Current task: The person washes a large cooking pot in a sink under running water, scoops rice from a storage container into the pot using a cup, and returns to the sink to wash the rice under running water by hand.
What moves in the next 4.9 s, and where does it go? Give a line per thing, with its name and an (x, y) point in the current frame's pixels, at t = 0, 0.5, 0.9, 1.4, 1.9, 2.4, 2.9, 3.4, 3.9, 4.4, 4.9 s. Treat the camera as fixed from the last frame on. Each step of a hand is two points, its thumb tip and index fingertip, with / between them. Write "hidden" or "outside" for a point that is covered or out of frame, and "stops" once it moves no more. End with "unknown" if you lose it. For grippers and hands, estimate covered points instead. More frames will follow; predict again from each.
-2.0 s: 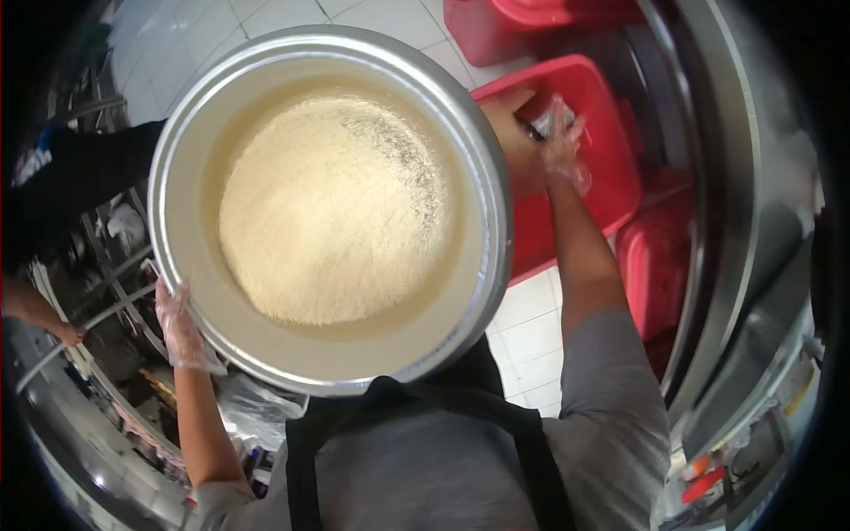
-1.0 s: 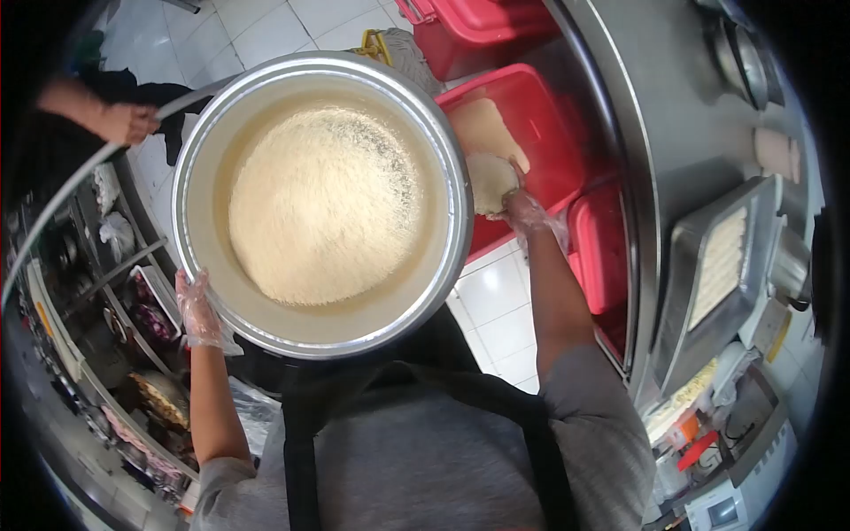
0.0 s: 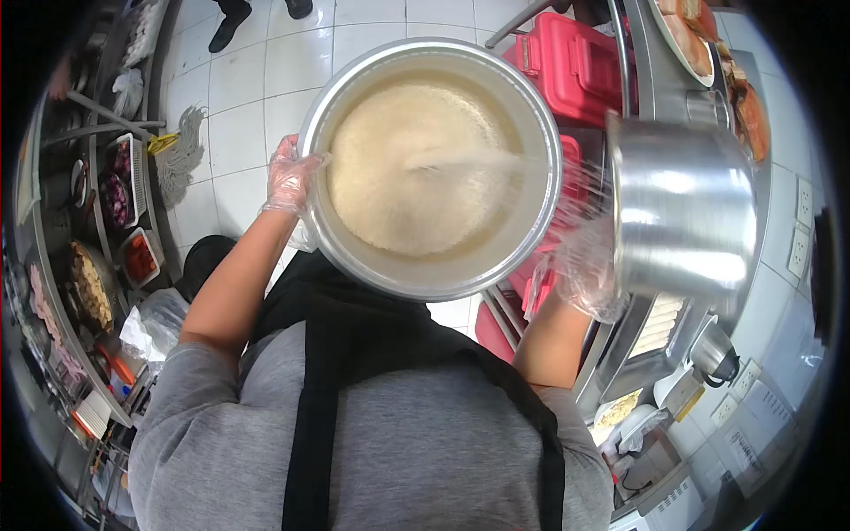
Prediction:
large metal rice pot: (429, 169) (404, 156) (377, 157) (392, 157) (395, 162) (426, 180) (412, 171) (381, 158) (367, 160) (385, 160) (401, 163)
steel cup: (681, 212) (554, 207) (494, 179) (516, 196) (545, 220) (621, 221) (572, 152) (526, 173) (514, 191) (500, 210) (600, 205)
left hand: (324, 153)/(311, 138) (280, 138)/(272, 123) (285, 143)/(271, 125) (288, 147)/(277, 130) (272, 169)/(258, 149) (322, 179)/(305, 160) (304, 168)/(289, 152) (275, 138)/(266, 128) (274, 146)/(258, 134) (268, 152)/(258, 140) (282, 158)/(267, 146)
right hand: (612, 201)/(651, 190) (552, 222)/(565, 214) (494, 188)/(507, 169) (481, 208)/(486, 186) (553, 240)/(555, 227) (607, 251)/(669, 268) (551, 197)/(572, 177) (533, 185)/(553, 172) (454, 201)/(463, 185) (521, 222)/(525, 211) (592, 233)/(654, 249)

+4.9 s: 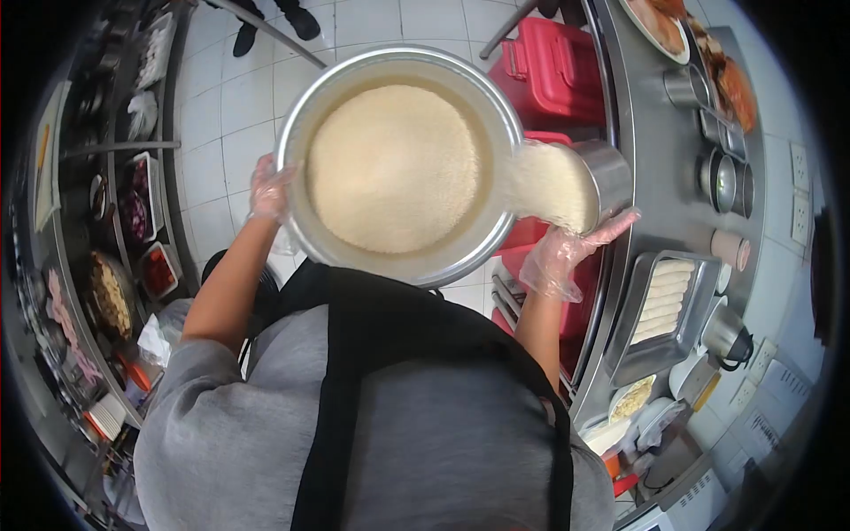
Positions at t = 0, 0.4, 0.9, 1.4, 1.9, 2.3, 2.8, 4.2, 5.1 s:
large metal rice pot: (401, 166) (409, 166) (408, 164) (396, 156) (402, 153) (405, 148) (383, 154) (169, 204) (213, 23)
steel cup: (584, 187) (637, 137) (569, 147) (508, 189) (508, 189) (508, 189) (508, 189) (508, 189) hidden
red plastic bin lid: (579, 281) (579, 281) (579, 281) (579, 281) (579, 281) (579, 281) (579, 281) (572, 310) (585, 256)
left hand: (294, 166)/(281, 156) (312, 162)/(299, 153) (309, 161)/(298, 150) (284, 151)/(275, 141) (286, 152)/(277, 142) (288, 147)/(280, 142) (255, 137)/(256, 141) (32, 198)/(46, 211) unknown
right hand: (572, 207)/(634, 215) (631, 221)/(767, 252) (583, 185)/(607, 172) (583, 206)/(583, 204) (524, 193)/(526, 190) (547, 158)/(533, 160) (497, 147)/(493, 141) (580, 323)/(575, 323) (475, 262)/(493, 280)

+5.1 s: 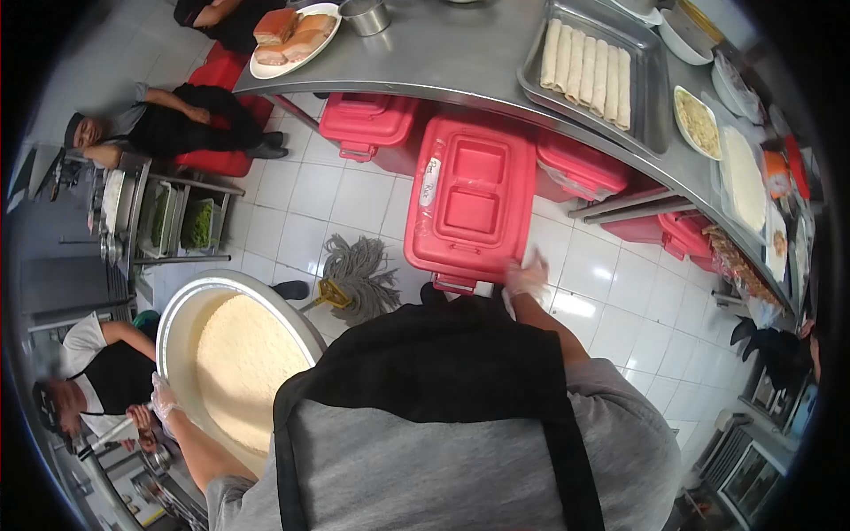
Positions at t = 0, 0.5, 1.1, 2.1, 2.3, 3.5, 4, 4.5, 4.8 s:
large metal rice pot: (240, 365) (242, 345) (253, 323) (462, 326) (649, 355) (728, 489) (721, 524) outside hidden
red plastic bin lid: (471, 194) (470, 222) (470, 222) (470, 222) hidden hidden hidden hidden hidden
left hand: (154, 373)/(156, 381) (160, 352)/(169, 366) (165, 316)/(169, 329) (356, 200)/(335, 146) (790, 263)/(788, 224) unknown
right hand: (507, 257)/(532, 244) (474, 267)/(478, 245) (538, 390)/(539, 389) (602, 529)/(601, 524) outside/(628, 529) outside outside outside outside

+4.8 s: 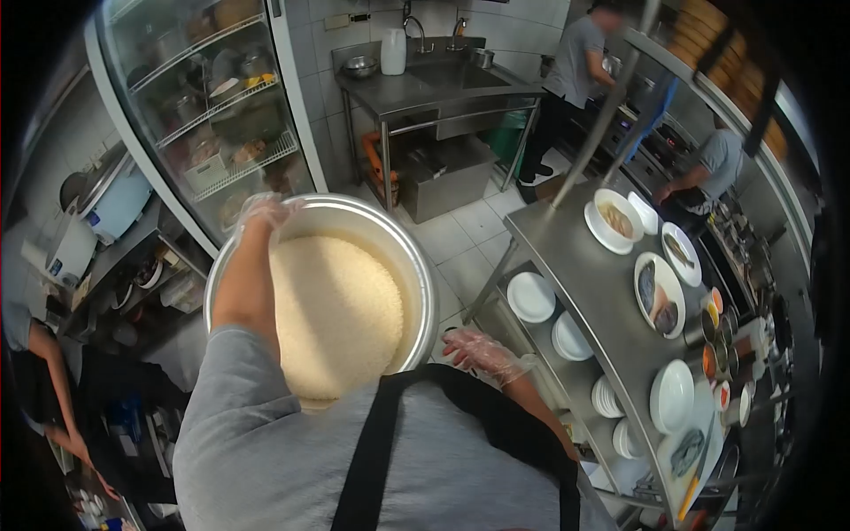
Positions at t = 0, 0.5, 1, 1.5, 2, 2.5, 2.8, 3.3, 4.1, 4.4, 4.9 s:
large metal rice pot: (321, 300) (386, 179) (401, 117) (411, 95) (445, 80) (474, 76) (483, 69) (482, 61) stops
left hand: (302, 202)/(275, 201) (386, 102)/(369, 104) (397, 55)/(388, 53) (387, 56)/(378, 59) (400, 60)/(394, 62) (426, 60)/(422, 64) (445, 53)/(441, 54) (450, 53)/(444, 54) (459, 51)/(454, 52) stops
right hand: (458, 336)/(451, 344) (474, 219)/(469, 223) (467, 122)/(457, 129) (470, 74)/(465, 78) (491, 70)/(496, 71) (514, 63)/(518, 67) (519, 56)/(519, 59) (510, 48)/(512, 52) (456, 45)/(455, 45) (458, 41)/(459, 43) (468, 16)/(469, 22)

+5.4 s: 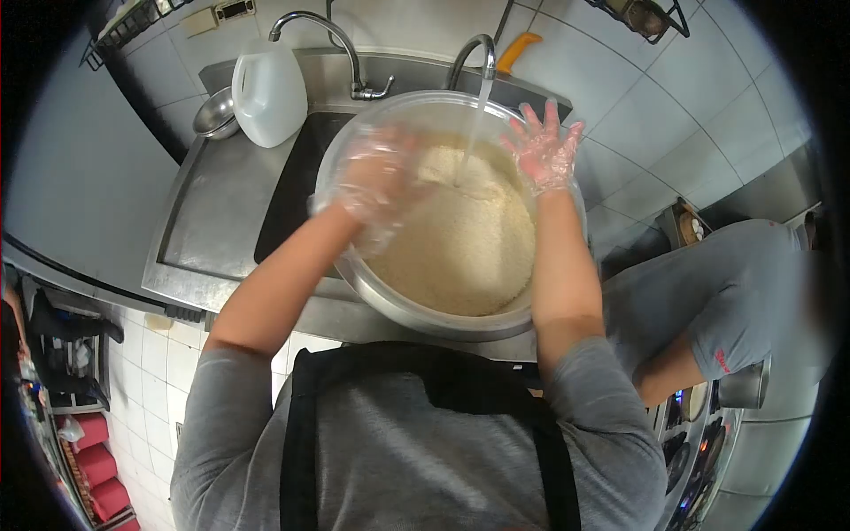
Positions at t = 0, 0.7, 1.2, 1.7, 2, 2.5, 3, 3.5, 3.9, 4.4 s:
large metal rice pot: (450, 215) (450, 215) (450, 215) (450, 215) (450, 215) (450, 215) (449, 214) (443, 214) (438, 210) (430, 207)
left hand: (429, 182)/(414, 133) (569, 208)/(562, 206) (542, 176)/(562, 187) (535, 211)/(527, 191) (580, 212)/(589, 183) (444, 201)/(447, 185) (346, 180)/(318, 139) (343, 189)/(336, 172) (340, 190)/(330, 174) (337, 191)/(325, 175)
right hand: (585, 126)/(546, 103) (610, 135)/(568, 99) (616, 121)/(589, 74) (630, 136)/(590, 80) (600, 114)/(582, 100) (568, 128)/(562, 124) (504, 158)/(508, 156) (427, 243)/(439, 212) (417, 267)/(387, 239) (387, 178)/(398, 161)

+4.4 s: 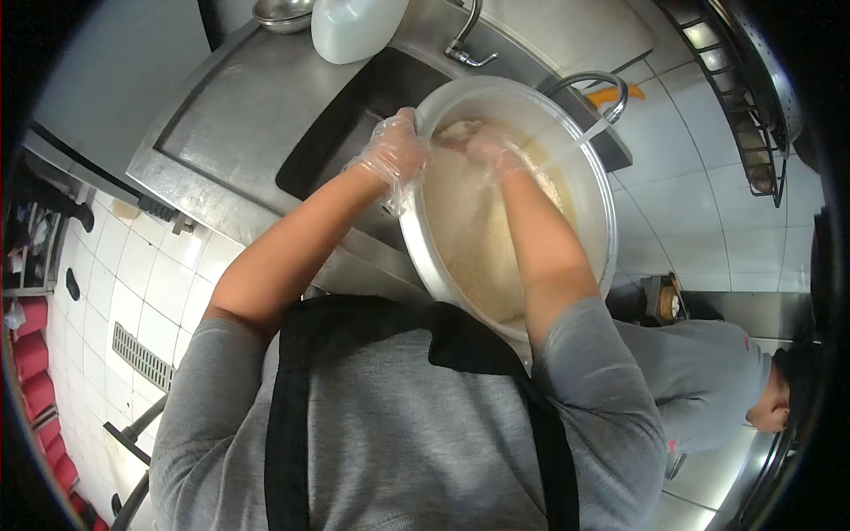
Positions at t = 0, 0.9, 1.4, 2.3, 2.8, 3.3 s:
right hand: (451, 151)/(464, 138) (489, 207)/(491, 188) (470, 268)/(469, 252) (472, 258)/(455, 246) (541, 224)/(540, 224) (533, 240)/(520, 257)

